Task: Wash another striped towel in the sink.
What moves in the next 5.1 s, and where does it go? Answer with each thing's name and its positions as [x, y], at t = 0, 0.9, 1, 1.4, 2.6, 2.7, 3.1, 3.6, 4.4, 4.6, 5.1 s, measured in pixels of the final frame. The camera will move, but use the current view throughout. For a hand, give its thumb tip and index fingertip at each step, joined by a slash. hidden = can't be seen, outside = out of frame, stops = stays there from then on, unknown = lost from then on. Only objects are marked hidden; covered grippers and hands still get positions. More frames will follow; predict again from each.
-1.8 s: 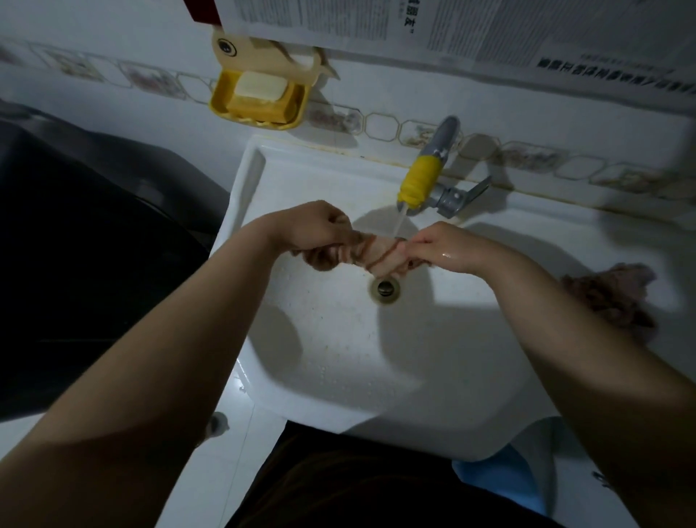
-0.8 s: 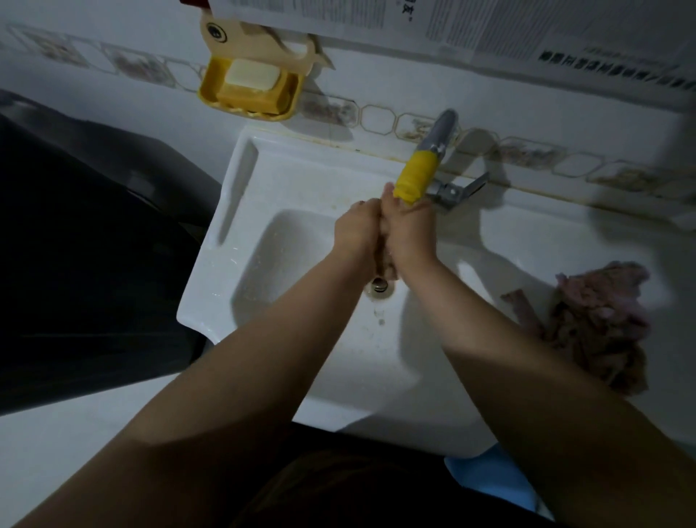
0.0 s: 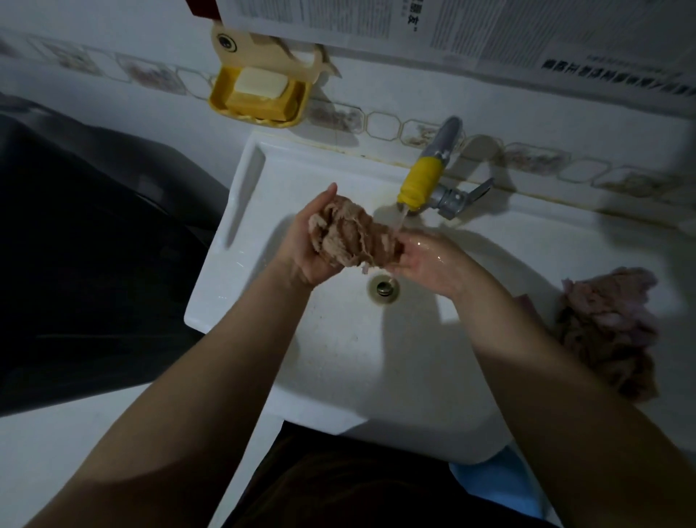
beige towel with red stripes: [352, 235] [375, 246] [380, 241] [392, 263] [370, 236] [372, 239] [372, 243] [372, 247] [367, 263] [382, 255] [377, 241]
left hand: [344, 191]/[357, 215] [357, 253]/[367, 254] [350, 250]/[359, 255] [387, 219]/[390, 225] [335, 215]/[323, 235] [343, 220]/[341, 230] [376, 210]/[384, 217] [331, 254]/[336, 284] [391, 262]/[386, 251] [363, 266]/[362, 245] [338, 247]/[320, 262]
right hand: [390, 231]/[380, 231] [440, 186]/[420, 195] [451, 181]/[426, 192] [399, 199]/[389, 218] [421, 201]/[414, 199] [403, 204]/[394, 206] [374, 198]/[368, 227] [369, 205]/[377, 215] [385, 259]/[392, 246] [391, 267]/[400, 257] [426, 226]/[416, 245]

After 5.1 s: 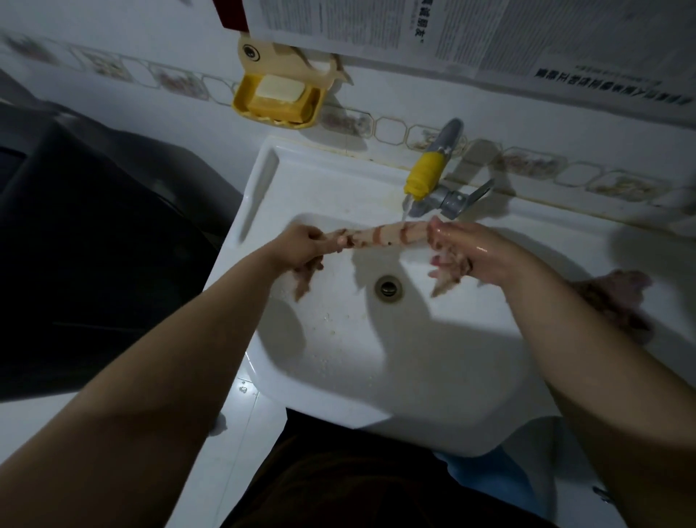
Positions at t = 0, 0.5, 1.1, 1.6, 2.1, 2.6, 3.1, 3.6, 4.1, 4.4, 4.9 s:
beige towel with red stripes: [383, 235] [408, 229] [398, 251] [410, 230] [396, 232] [418, 239] [416, 287] [399, 223] [387, 275] [388, 229] [440, 251]
left hand: [346, 241]/[329, 255] [370, 229]/[389, 229] [388, 199]/[403, 231] [384, 193]/[393, 231] [352, 227]/[359, 239] [417, 254]/[401, 233] [423, 276]/[443, 251] [385, 225]/[384, 245] [393, 239]/[402, 253] [386, 231]/[394, 256] [423, 265]/[405, 252]
right hand: [429, 221]/[420, 240] [439, 192]/[431, 203] [399, 175]/[383, 198] [434, 167]/[411, 198] [438, 203]/[437, 202] [413, 238]/[407, 226] [368, 308]/[386, 323] [400, 225]/[399, 206] [389, 192]/[388, 221] [402, 178]/[397, 196] [448, 204]/[491, 198]

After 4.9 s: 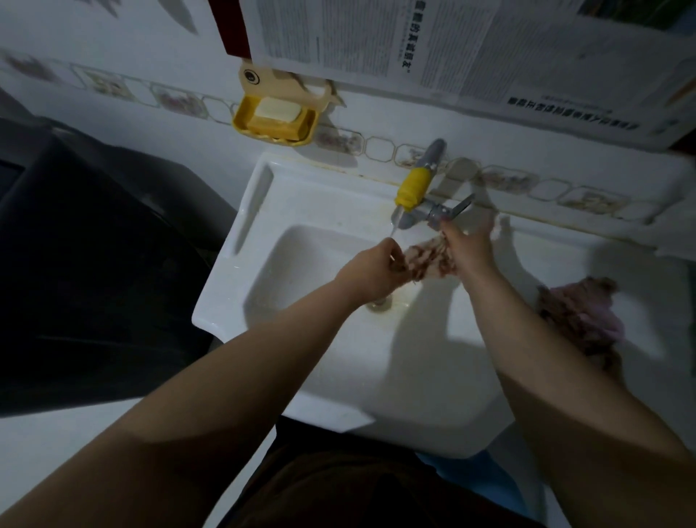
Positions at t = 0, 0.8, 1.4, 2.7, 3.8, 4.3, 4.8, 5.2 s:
beige towel with red stripes: [427, 259] [383, 248] [356, 250] [311, 294] [367, 268] [352, 319] [372, 282] [361, 311]
left hand: [412, 271]/[395, 260] [371, 258]/[362, 243] [340, 300]/[326, 310] [338, 317]/[346, 321] [344, 281]/[339, 293] [406, 330]/[376, 340] [359, 280]/[360, 265] [372, 268]/[393, 259]
right hand: [433, 216]/[472, 210] [421, 269]/[415, 269] [427, 167]/[413, 189] [340, 283]/[303, 225] [367, 298]/[382, 248] [371, 269]/[363, 253] [370, 283]/[382, 289] [332, 299]/[365, 304]

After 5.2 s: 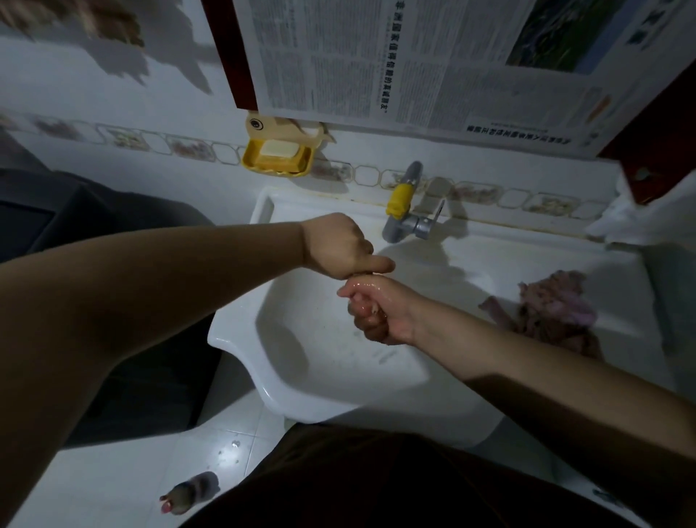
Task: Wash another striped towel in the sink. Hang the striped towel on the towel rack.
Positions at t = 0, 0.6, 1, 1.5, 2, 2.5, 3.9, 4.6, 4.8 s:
beige towel with red stripes: [367, 303] [402, 290] [377, 286] [402, 304] [391, 301] [394, 283] [131, 195] [61, 157] [120, 231]
left hand: [373, 266]/[389, 258] [396, 288]/[392, 261] [380, 270]/[381, 292] [419, 270]/[421, 317] [386, 291]/[386, 273] [399, 270]/[404, 258] [80, 120]/[89, 144] outside [13, 154]/[30, 170]
right hand: [341, 296]/[370, 295] [388, 280]/[395, 290] [391, 307]/[379, 259] [393, 257]/[395, 258] [390, 302]/[401, 315] [389, 303]/[392, 300] [160, 158]/[166, 167] [89, 148]/[100, 129] [164, 211]/[176, 221]

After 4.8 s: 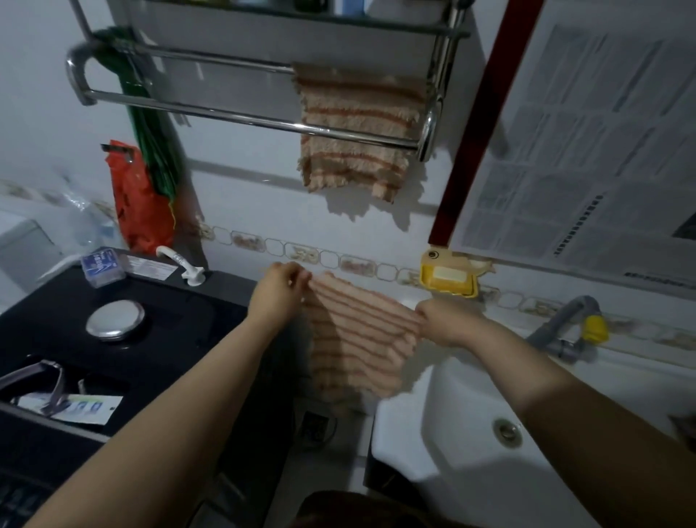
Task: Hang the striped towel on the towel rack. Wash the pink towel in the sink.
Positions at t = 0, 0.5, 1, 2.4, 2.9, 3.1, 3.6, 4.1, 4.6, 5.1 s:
beige towel with red stripes: [357, 335] [352, 218] [346, 165] [346, 182] hidden hidden hidden hidden hidden hidden
pink towel: outside outside outside outside outside outside outside outside [571, 403] [588, 409]
left hand: [306, 271]/[306, 281] [268, 144]/[278, 141] [326, 113]/[315, 109] [502, 329]/[502, 324] [603, 410]/[597, 407] [609, 420]/[603, 421] [623, 416]/[623, 422] outside [552, 375]/[570, 385] [589, 385]/[567, 392]
right hand: [411, 323]/[422, 332] [429, 161]/[423, 151] [347, 113]/[355, 95] [518, 331]/[509, 326] [673, 425]/[682, 416] outside outside outside [601, 403]/[599, 404] [571, 373]/[581, 383]

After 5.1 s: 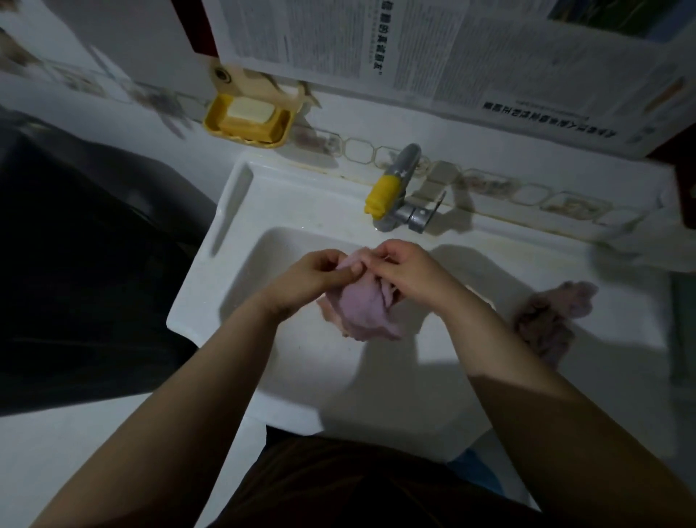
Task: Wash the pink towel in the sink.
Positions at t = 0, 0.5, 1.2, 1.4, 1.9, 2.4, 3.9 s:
pink towel: [362, 297] [355, 275] [368, 270] [369, 271] [362, 271] [353, 267] [366, 285]
left hand: [364, 270]/[360, 275] [353, 230]/[373, 240] [357, 230]/[376, 239] [361, 231]/[380, 239] [351, 228]/[369, 243] [341, 207]/[335, 233] [347, 232]/[346, 237]
right hand: [360, 254]/[368, 266] [431, 201]/[432, 209] [432, 206]/[427, 221] [435, 204]/[424, 218] [380, 210]/[367, 233] [379, 227]/[371, 241] [363, 257]/[378, 271]

